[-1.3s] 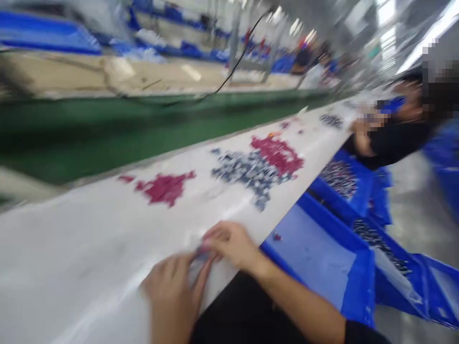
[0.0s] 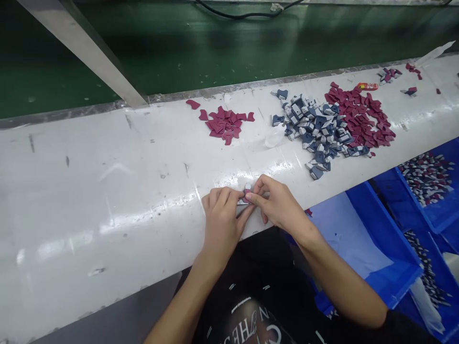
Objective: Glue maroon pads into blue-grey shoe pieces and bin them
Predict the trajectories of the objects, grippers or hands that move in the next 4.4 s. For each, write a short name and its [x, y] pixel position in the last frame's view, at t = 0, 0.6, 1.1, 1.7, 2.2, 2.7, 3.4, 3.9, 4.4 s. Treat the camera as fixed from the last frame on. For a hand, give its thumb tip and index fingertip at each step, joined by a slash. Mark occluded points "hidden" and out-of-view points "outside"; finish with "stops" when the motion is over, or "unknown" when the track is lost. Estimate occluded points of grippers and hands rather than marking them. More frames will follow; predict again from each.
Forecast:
blue-grey shoe piece with maroon pad: [245, 196] [254, 202] [263, 201] [264, 201] [263, 201] [264, 202] [263, 212] [265, 216] [265, 217]
left hand: [252, 201]/[245, 201] [261, 208]/[257, 198] [272, 207]/[273, 215] [270, 208]/[271, 213] [271, 205]/[270, 214] [266, 205]/[270, 220] [263, 212]/[264, 226] [266, 212]/[268, 226] [266, 215]/[267, 223]
right hand: [245, 194]/[255, 197] [251, 197]/[262, 206] [269, 199]/[266, 210] [268, 205]/[267, 210] [270, 197]/[268, 202] [269, 196]/[268, 206] [280, 185]/[271, 206] [273, 196]/[264, 214] [273, 203]/[266, 214]

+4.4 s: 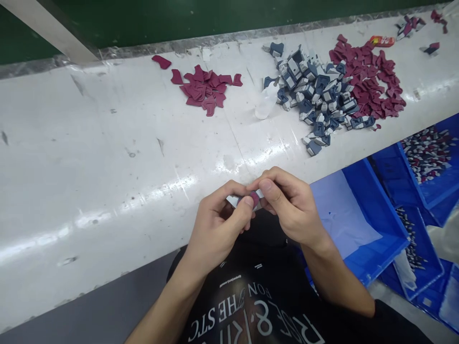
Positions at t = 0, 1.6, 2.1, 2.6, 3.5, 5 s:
blue-grey shoe piece with maroon pad: [250, 199] hidden hidden [233, 199] [247, 219] [258, 212]

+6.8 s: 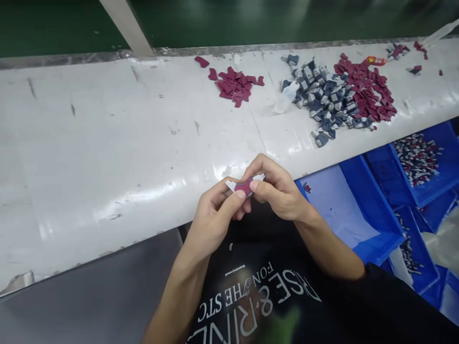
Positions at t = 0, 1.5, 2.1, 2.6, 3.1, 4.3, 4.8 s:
blue-grey shoe piece with maroon pad: [245, 185] [353, 176] [337, 166] [337, 166] [337, 166] hidden hidden
clear plastic glue bottle: [284, 99] [284, 99] [284, 99] [289, 101] [309, 138] [284, 128] [279, 129]
blue-grey shoe piece: hidden hidden hidden hidden [281, 96] [249, 153] [250, 152]
left hand: [244, 186]/[251, 196] [279, 175]/[271, 171] [248, 111]/[242, 98] [275, 82]/[284, 68] [276, 93]/[277, 90] [252, 160]/[250, 150] [253, 157]/[251, 151]
right hand: [245, 183]/[249, 182] [329, 171]/[327, 181] [356, 166]/[363, 170] [285, 98]/[287, 94] [303, 134]/[306, 129] [274, 120]/[281, 135] [267, 124]/[277, 136]

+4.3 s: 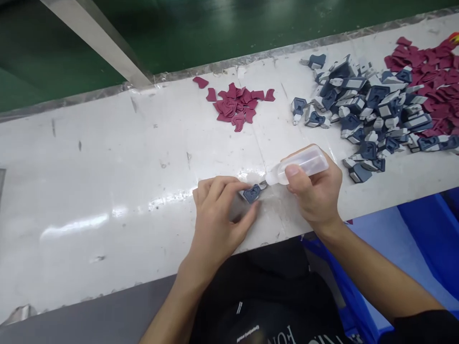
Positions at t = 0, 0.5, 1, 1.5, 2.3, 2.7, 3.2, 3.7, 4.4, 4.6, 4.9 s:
clear plastic glue bottle: [300, 165] [292, 167] [296, 165] [297, 169] [303, 182] [302, 187] [293, 183] [290, 179] [302, 171] [336, 162] [310, 178]
right hand: [282, 161]/[294, 177] [271, 165]/[288, 179] [275, 163]/[293, 179] [273, 169]/[286, 179] [274, 179]/[285, 183] [270, 186]/[282, 190] [261, 184]/[278, 193] [261, 179]/[276, 188] [276, 170]/[293, 185] [310, 160]/[314, 180] [290, 174]/[297, 190]

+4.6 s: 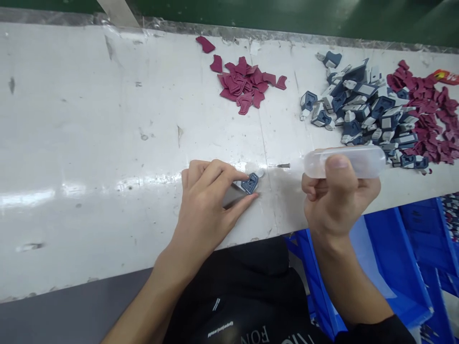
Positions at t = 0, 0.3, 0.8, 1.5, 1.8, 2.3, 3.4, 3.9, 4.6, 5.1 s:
clear plastic glue bottle: [343, 162] [314, 176] [294, 179] [326, 129] [306, 138] [298, 141] stops
blue-grey shoe piece: [249, 183] [250, 184] [248, 185] [249, 178] [249, 184] [249, 184] [256, 187] [253, 188] [253, 188] [257, 190]
maroon pad: hidden hidden hidden hidden hidden [269, 160] [271, 187] [260, 187] [258, 187] [264, 190]
left hand: [254, 192]/[250, 182] [252, 192]/[253, 182] [251, 191]/[252, 182] [253, 176]/[245, 164] [245, 113]/[238, 108] [260, 159]/[259, 171] [260, 195]/[255, 182] [261, 194]/[255, 182] [260, 195]/[254, 183] [259, 199]/[263, 184]
right hand: [326, 154]/[321, 178] [301, 168]/[302, 186] [276, 174]/[283, 183] [313, 134]/[326, 112] [291, 144]/[309, 127] [309, 186]/[326, 154] [268, 186]/[271, 189] [252, 188]/[269, 190] [253, 189]/[265, 184] [256, 186]/[262, 186]

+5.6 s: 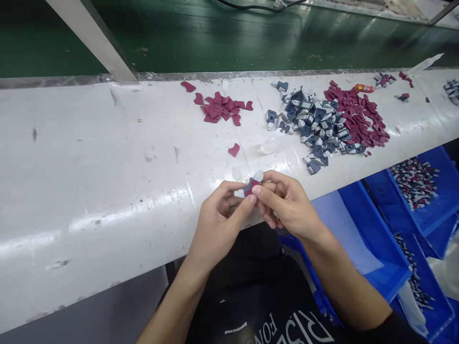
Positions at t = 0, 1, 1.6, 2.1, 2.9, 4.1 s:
blue-grey shoe piece: [249, 186] [261, 194] [266, 192] [272, 192] [278, 197] hidden
maroon pad: [252, 188] hidden [264, 197] [268, 197] [274, 202] hidden
left hand: [257, 196]/[252, 189] [259, 196]/[265, 203] [270, 198]/[269, 202] [264, 201]/[270, 212] [277, 206]/[275, 218] [237, 161]/[236, 159]
right hand: [248, 189]/[261, 191] [262, 192]/[268, 198] [266, 189]/[271, 198] [274, 186]/[276, 195] [277, 196]/[283, 203] [313, 171]/[316, 164]

